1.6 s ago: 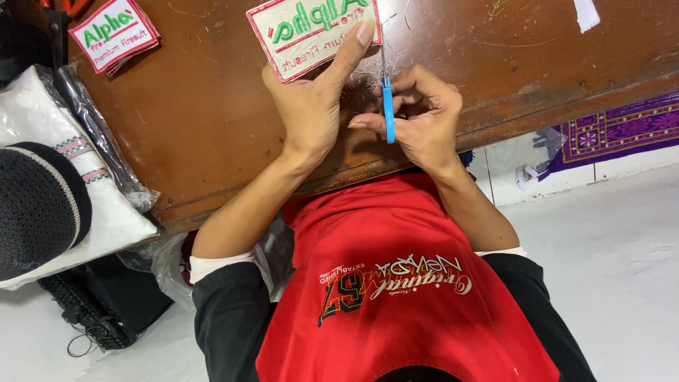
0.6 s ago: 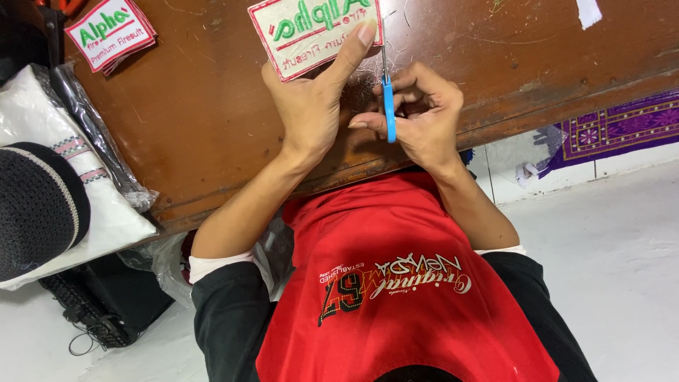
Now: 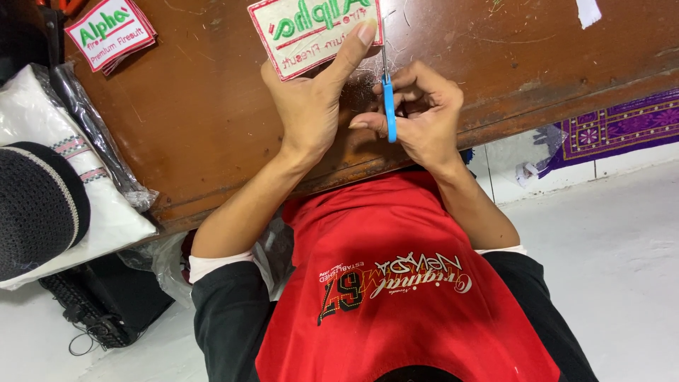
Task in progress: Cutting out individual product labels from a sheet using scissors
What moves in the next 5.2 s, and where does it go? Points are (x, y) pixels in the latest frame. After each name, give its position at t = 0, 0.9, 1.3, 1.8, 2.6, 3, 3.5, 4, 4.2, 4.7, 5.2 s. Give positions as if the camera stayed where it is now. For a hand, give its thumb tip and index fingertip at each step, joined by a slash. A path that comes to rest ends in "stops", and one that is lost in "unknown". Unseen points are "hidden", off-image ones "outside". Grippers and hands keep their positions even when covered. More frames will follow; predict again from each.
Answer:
red-bordered Alpha label patch: (316, 31) (332, 28) (354, 67) (347, 81) (326, 26) (303, 28) (313, 43) stops
blue-handled scissors: (387, 83) (400, 72) (458, 52) (447, 45) (437, 37) (386, 84) stops
left hand: (369, 30)/(356, 16) (382, 41)/(370, 20) (378, 46)/(382, 37) (371, 50)/(378, 61) (376, 32)/(376, 12) (359, 25)/(351, 17) (367, 35)/(355, 32) (365, 41)/(356, 40) (365, 40)/(356, 42) (362, 35)/(349, 47) (366, 37)/(355, 46)
right hand: (357, 127)/(392, 95) (367, 116)/(404, 90) (407, 78)/(428, 60) (400, 81)/(419, 63) (382, 69)/(419, 58) (360, 129)/(391, 102) (354, 126)/(386, 96) (352, 124)/(391, 103) (351, 124)/(391, 103) (353, 130)/(388, 101) (350, 117)/(389, 99)

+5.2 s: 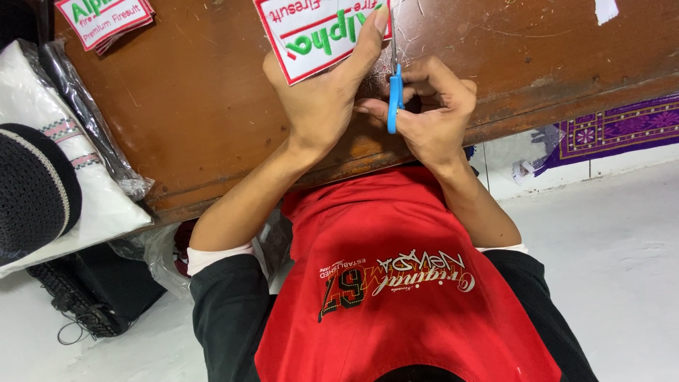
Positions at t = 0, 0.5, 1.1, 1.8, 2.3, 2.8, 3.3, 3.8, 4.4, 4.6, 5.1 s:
red-bordered Alpha label patch: (324, 28) (326, 29) (330, 32) (332, 33) (331, 42) (334, 45) (331, 47) (330, 46) (335, 43) (327, 36) (325, 4)
blue-handled scissors: (396, 74) (396, 74) (397, 75) (397, 77) (399, 82) (399, 82) (398, 82) (397, 83) (405, 74) (412, 69) (442, 54)
left hand: (383, 20)/(371, 30) (383, 18)/(371, 26) (387, 25)/(376, 30) (387, 25)/(376, 31) (382, 29)/(359, 63) (378, 32)/(359, 62) (379, 34)/(358, 61) (379, 30)/(354, 60) (385, 31)/(356, 58) (378, 23)/(354, 49) (378, 12)/(368, 2)
right hand: (358, 107)/(399, 90) (361, 115)/(396, 86) (361, 113)/(400, 90) (363, 121)/(396, 90) (368, 126)/(401, 93) (367, 125)/(400, 92) (365, 124)/(399, 93) (365, 130)/(398, 93) (367, 111)/(403, 88) (374, 100)/(405, 86) (392, 91)/(443, 79)

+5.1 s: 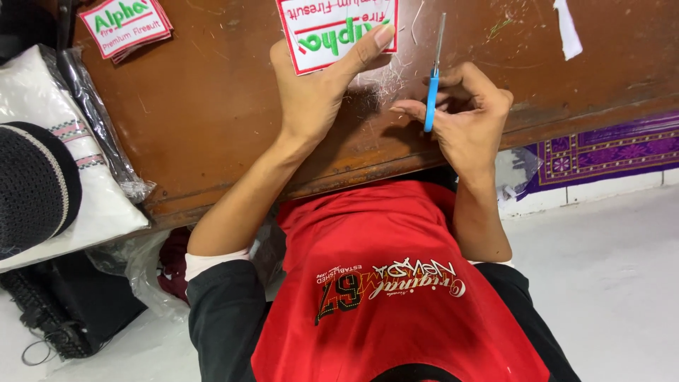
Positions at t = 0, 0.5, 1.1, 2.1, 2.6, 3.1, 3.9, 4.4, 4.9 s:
red-bordered Alpha label patch: (338, 28) (358, 39) (367, 22) (370, 84) (375, 84) (372, 82) (371, 80) (369, 77) (358, 90)
blue-handled scissors: (435, 76) (486, 48) (428, 46) (419, 53) (440, 57) (410, 96) (413, 91) (440, 78) (430, 88)
left hand: (384, 36)/(375, 28) (385, 50)/(377, 58) (369, 36)/outside (384, 52)/(377, 44) (374, 39)/(368, 37) (375, 50)/(370, 39) (375, 52)/(368, 36) (371, 31)/(366, 33) (372, 39)/(386, 52)
right hand: (391, 106)/(436, 98) (427, 63)/(467, 60) (384, 74)/(419, 61) (379, 74)/(420, 57) (396, 81)/(423, 68) (403, 129)/(396, 122) (408, 120)/(402, 117) (401, 108)/(428, 92) (415, 121)/(461, 97)

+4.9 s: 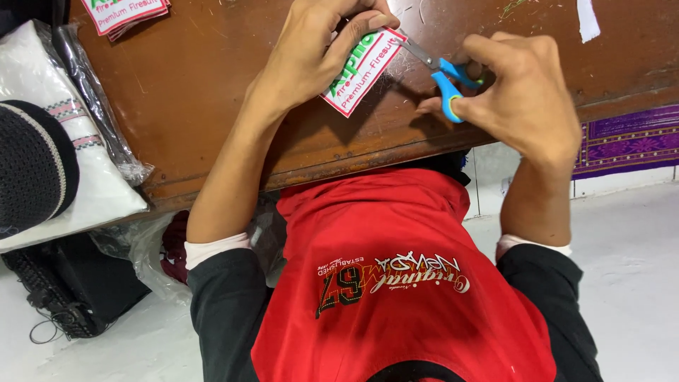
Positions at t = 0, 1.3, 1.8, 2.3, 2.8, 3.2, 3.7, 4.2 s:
red-bordered Alpha label patch: (362, 67) (360, 73) (367, 69) (389, 18) outside outside outside outside
blue-handled scissors: (438, 68) (454, 35) (436, 15) outside outside outside outside outside
left hand: (377, 10)/(392, 26) (373, 20)/(385, 30) (369, 9)/(391, 4) outside outside outside outside outside
right hand: (421, 103)/(471, 77) (464, 63)/(474, 43) (397, 40)/(418, 26) outside outside outside outside (390, 27)/outside

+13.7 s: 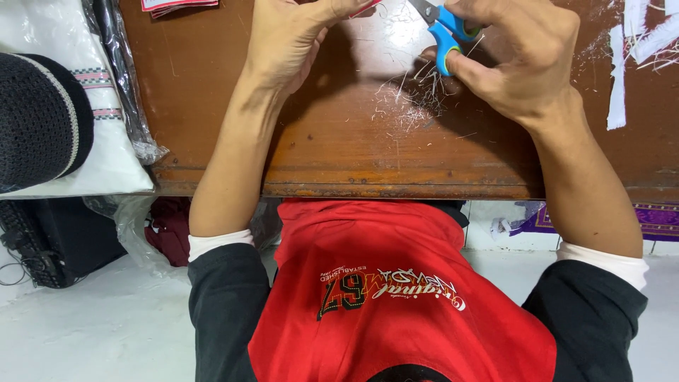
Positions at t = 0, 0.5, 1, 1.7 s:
right hand: (447, 40)/(457, 10) (428, 51)/(452, 6) (432, 51)/(453, 11) (449, 31)/(459, 6)

